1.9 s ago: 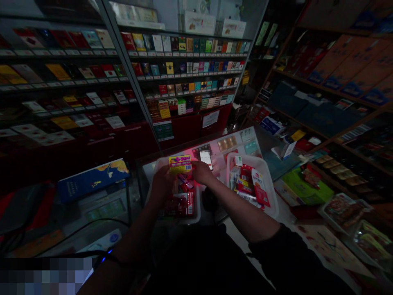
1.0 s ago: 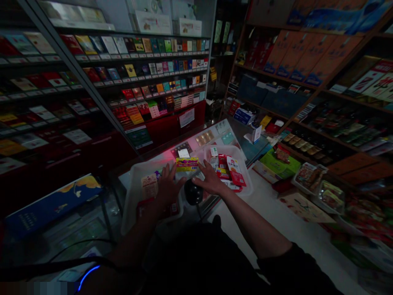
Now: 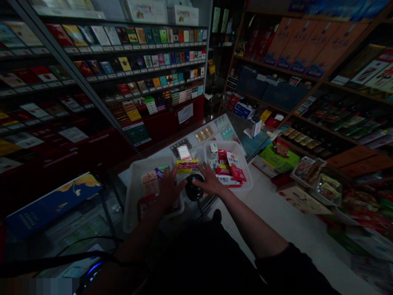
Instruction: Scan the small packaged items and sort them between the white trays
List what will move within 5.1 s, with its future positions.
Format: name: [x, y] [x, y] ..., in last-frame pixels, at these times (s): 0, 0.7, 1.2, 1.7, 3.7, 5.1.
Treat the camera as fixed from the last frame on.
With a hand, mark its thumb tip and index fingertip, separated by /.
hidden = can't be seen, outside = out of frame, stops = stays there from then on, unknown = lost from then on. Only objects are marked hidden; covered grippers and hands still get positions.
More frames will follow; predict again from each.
yellow and pink snack packet: [187, 166] [210, 157] [230, 155] [225, 155] stops
dark red snack packet: [148, 207] [148, 207] [148, 207] [148, 207] [149, 205] [189, 165]
left hand: [184, 180]/[176, 167] [211, 172]/[202, 156] [240, 158]/[235, 151] [225, 158]/[216, 155] [130, 212]/[137, 210] [171, 164]/[173, 165]

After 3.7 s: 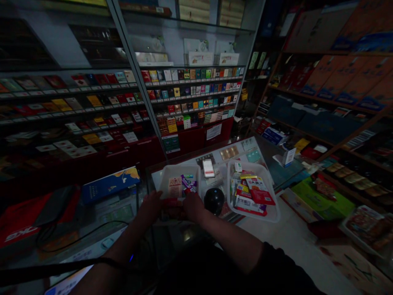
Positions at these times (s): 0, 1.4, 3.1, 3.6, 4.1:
dark red snack packet: [173, 205] [212, 176] [249, 178] [259, 179] [258, 182]
left hand: [159, 205]/[163, 206] [199, 172]/[200, 173] [239, 172]/[238, 174] [248, 175]/[248, 174] [217, 171]/[216, 170]

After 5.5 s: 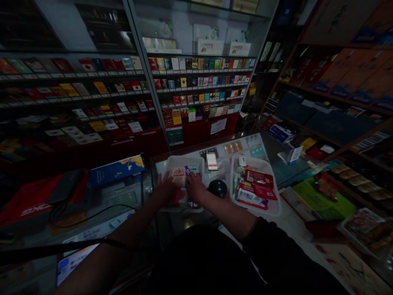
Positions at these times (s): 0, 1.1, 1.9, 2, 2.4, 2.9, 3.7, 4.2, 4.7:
red and white snack packet: [180, 197] [181, 189] [204, 170] [208, 169] [220, 168] [227, 170] [227, 171] [233, 169] [250, 170]
left hand: [172, 189]/[177, 185] [168, 184]/[168, 181] [188, 165]/[187, 167] [192, 165]/[191, 167] [203, 164]/[203, 166] [211, 164]/[213, 165] [212, 166]/[213, 168] [220, 164]/[220, 166] [239, 170]/[239, 170]
right hand: [188, 190]/[187, 187] [195, 182]/[192, 179] [218, 161]/[218, 163] [221, 161]/[221, 163] [233, 162]/[232, 163] [241, 164]/[239, 164] [242, 164]/[240, 165] unknown

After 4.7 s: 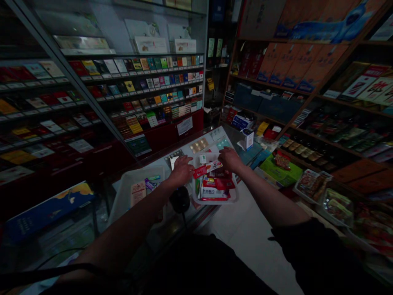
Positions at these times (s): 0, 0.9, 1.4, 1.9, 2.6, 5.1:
red and white snack packet: [208, 169] [216, 176] stops
slim red candy pack: hidden hidden [152, 202] [152, 202] hidden [180, 179]
left hand: [193, 173]/[195, 173] [156, 204]/[154, 203] [145, 222]/[145, 218] [147, 215]/[148, 214] [140, 218]/[143, 211] [171, 185]/[170, 177]
right hand: [222, 162]/[220, 162] [225, 175]/[223, 176] [205, 186]/[203, 188] [162, 198]/[163, 197] [148, 200]/[149, 198] [186, 181]/[188, 176]

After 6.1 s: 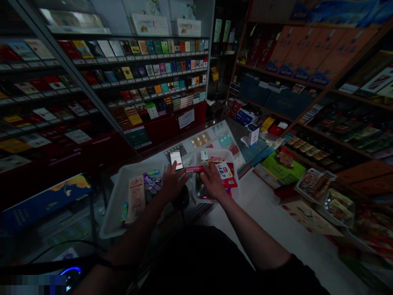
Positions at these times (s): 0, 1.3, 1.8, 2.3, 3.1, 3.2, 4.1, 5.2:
beige printed snack pouch: [136, 197] [136, 197] [136, 200] [140, 198] [140, 193] [141, 190] [162, 164] [174, 165]
right hand: [201, 173]/[202, 167] [174, 176]/[176, 167] [137, 202]/[134, 199] unknown

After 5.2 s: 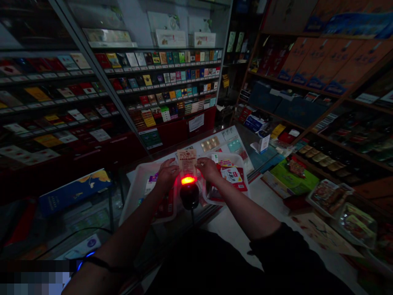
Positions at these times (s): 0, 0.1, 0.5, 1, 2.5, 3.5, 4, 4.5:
beige printed snack pouch: [187, 166] [189, 165] [208, 159] [230, 170] [232, 176] stops
left hand: [179, 169]/[180, 171] [181, 168]/[182, 169] [199, 162]/[199, 164] [222, 169]/[221, 174] [151, 197]/[152, 197] [147, 205]/[148, 205] [144, 205]/[145, 205] [138, 200]/[139, 199]
right hand: [197, 165]/[194, 166] [199, 164]/[197, 165] [217, 158]/[215, 162] [240, 166]/[238, 172] [220, 178]/[218, 178] [159, 209]/[159, 205] [159, 207]/[159, 206] [163, 197]/[166, 193]

